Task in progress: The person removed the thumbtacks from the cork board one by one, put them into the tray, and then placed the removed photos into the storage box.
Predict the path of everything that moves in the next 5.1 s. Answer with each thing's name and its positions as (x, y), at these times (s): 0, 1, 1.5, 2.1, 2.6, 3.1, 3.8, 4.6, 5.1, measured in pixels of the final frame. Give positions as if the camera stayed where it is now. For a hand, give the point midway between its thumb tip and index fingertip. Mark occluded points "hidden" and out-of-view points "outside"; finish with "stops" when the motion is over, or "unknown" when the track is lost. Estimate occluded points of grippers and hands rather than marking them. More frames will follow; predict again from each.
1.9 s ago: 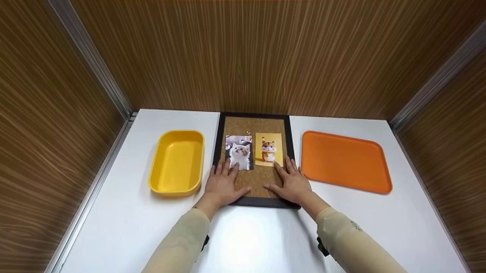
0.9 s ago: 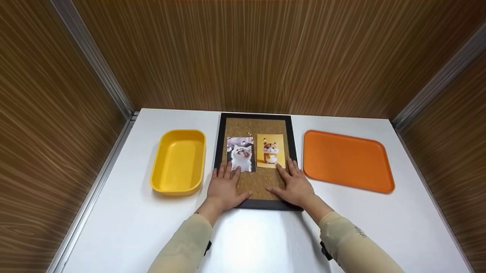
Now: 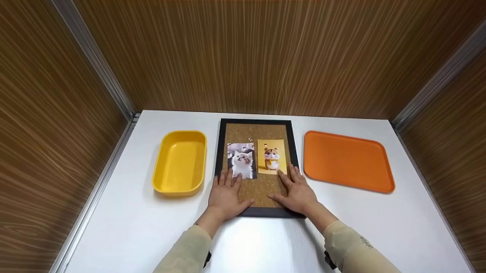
black-framed cork board: (257, 165) (257, 171) (257, 175) stops
left hand: (251, 184) (251, 191) (251, 195) (252, 198) (252, 201) (252, 200) (254, 199) (266, 191) (273, 190)

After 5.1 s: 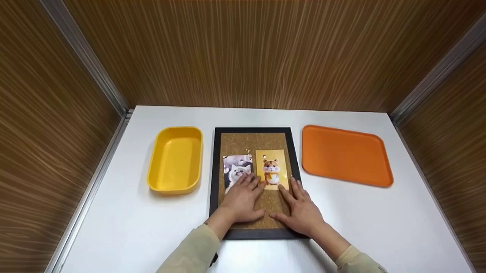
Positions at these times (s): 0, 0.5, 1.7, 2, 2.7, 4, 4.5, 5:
right hand: (280, 197) (280, 198) (289, 170) (289, 157) (277, 142) (268, 153) stops

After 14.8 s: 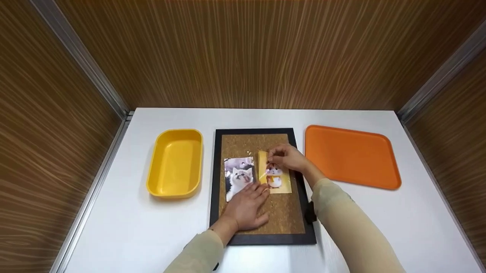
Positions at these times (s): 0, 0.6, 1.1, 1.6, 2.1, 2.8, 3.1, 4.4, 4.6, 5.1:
small metal thumbtack: (268, 159) (268, 158) (271, 155) (280, 148) (291, 144) (311, 141) (318, 142) (327, 153) (327, 153) (326, 156)
right hand: (273, 158) (273, 156) (275, 152) (285, 146) (295, 143) (316, 140) (322, 142) (331, 150) (331, 151) (329, 153)

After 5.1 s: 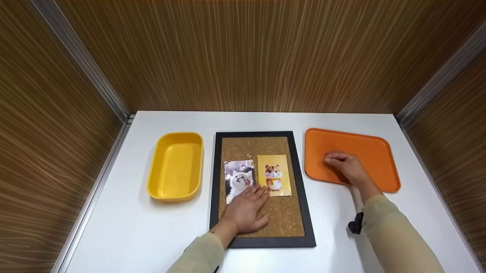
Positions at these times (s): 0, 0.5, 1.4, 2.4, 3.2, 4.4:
right hand: (329, 156) (328, 157) (328, 147) (293, 154) (289, 157) (286, 155)

